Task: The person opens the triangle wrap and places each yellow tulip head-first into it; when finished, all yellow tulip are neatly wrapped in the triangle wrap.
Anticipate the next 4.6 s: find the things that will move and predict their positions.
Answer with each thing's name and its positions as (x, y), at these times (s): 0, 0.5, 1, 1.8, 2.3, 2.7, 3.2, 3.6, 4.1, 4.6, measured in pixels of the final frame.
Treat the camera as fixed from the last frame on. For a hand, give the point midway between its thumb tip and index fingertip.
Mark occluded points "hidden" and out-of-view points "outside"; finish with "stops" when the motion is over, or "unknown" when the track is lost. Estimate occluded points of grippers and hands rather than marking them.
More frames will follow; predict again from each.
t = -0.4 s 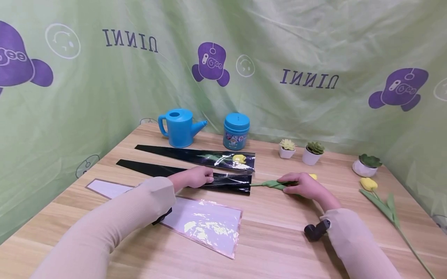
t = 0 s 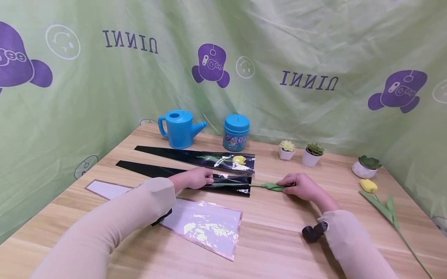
yellow tulip: (271, 186) (269, 187) (263, 187) (246, 184) (238, 186) (237, 187) (238, 188) (238, 187) (233, 185) (230, 186)
right hand: (281, 188) (280, 188) (274, 190) (258, 188) (249, 190) (250, 193) (263, 199) (263, 195) (257, 191) (250, 192)

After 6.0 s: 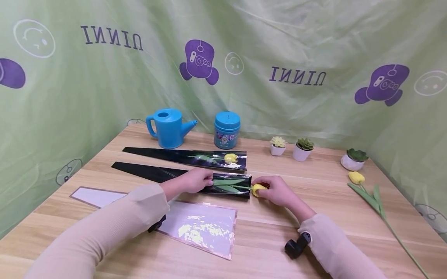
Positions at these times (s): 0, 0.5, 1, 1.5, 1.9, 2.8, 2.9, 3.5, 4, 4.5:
yellow tulip: (221, 184) (218, 184) (217, 184) (215, 184) (215, 184) (211, 183) (210, 182) (208, 182) (208, 182) (202, 181)
right hand: (255, 189) (249, 190) (248, 188) (253, 190) (250, 189) (240, 189) (237, 188) (233, 186) (235, 186) (285, 189)

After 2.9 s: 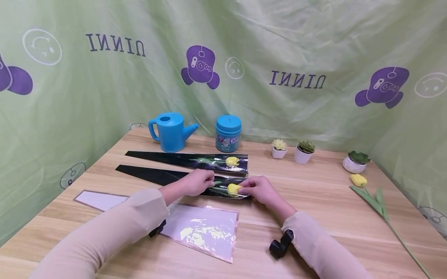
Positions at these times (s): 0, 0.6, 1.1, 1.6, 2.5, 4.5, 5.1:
left hand: (212, 186) (211, 185) (211, 186) (209, 186) (208, 219) (204, 224) (206, 222)
right hand: (239, 191) (234, 189) (236, 189) (286, 191) (386, 218) unknown

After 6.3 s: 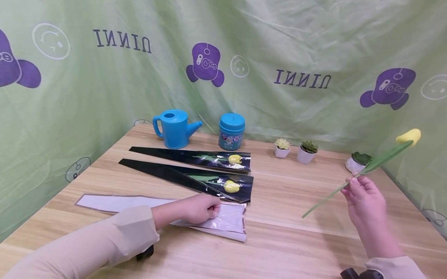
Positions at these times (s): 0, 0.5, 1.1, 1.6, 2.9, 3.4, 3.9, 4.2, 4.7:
yellow tulip: (363, 171) (341, 183) (319, 194) (293, 203) (268, 218) stops
right hand: (354, 178) (331, 186) (311, 196) (283, 207) (251, 222) (267, 212) (283, 214) (286, 215) (286, 222)

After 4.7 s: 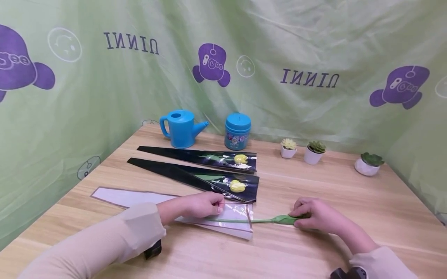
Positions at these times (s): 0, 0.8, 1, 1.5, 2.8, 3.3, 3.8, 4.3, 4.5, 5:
yellow tulip: (274, 220) (273, 217) (269, 217) (256, 217) (238, 217) (234, 217) (232, 216) (223, 213) (220, 213) (211, 211)
right hand: (292, 222) (292, 222) (289, 223) (277, 221) (264, 219) (282, 222) (280, 222) (270, 221) (267, 220) (259, 217)

